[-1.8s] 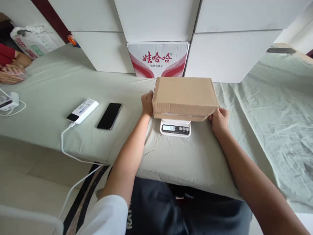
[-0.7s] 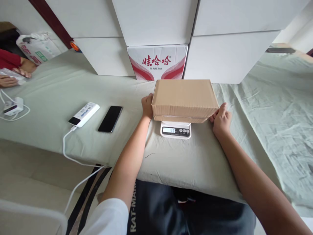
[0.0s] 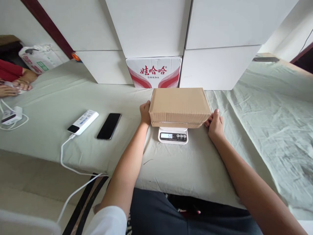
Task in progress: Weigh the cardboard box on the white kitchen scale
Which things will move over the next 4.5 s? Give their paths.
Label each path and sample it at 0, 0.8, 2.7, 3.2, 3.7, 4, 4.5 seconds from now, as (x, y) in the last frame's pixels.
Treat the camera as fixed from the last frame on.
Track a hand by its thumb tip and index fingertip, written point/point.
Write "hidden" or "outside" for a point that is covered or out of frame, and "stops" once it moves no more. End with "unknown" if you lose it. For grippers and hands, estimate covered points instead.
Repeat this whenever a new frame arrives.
right hand: (219, 106)/(215, 122) (216, 106)/(212, 122) (208, 108)/(206, 124) (208, 108)/(205, 125) stops

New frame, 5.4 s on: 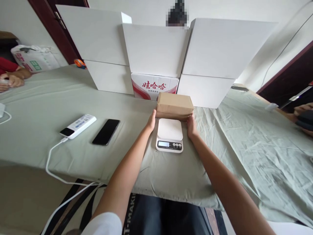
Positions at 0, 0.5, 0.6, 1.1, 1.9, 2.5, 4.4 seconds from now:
brown cardboard box: (175, 106) (175, 107) (174, 107) (173, 107) (174, 107) (176, 103) (177, 117)
right hand: (193, 112)/(186, 108) (190, 114)/(186, 112) (192, 113)/(188, 113) (187, 119)/(188, 114) (180, 144)/(176, 127) (193, 123)/(191, 110) unknown

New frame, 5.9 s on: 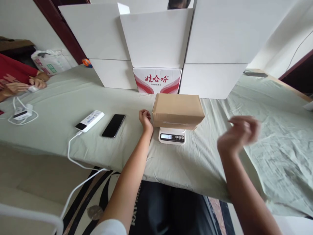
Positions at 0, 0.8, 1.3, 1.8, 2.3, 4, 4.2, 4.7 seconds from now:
brown cardboard box: (178, 110) (178, 110) (178, 110) (180, 111) (179, 111) (177, 100) stops
left hand: (147, 111)/(146, 114) (149, 108)/(148, 113) (149, 106)/(148, 116) (150, 105)/(148, 115) (148, 107)/(147, 115) (153, 104)/(158, 98) (152, 104)/(157, 99) (152, 102)/(159, 98)

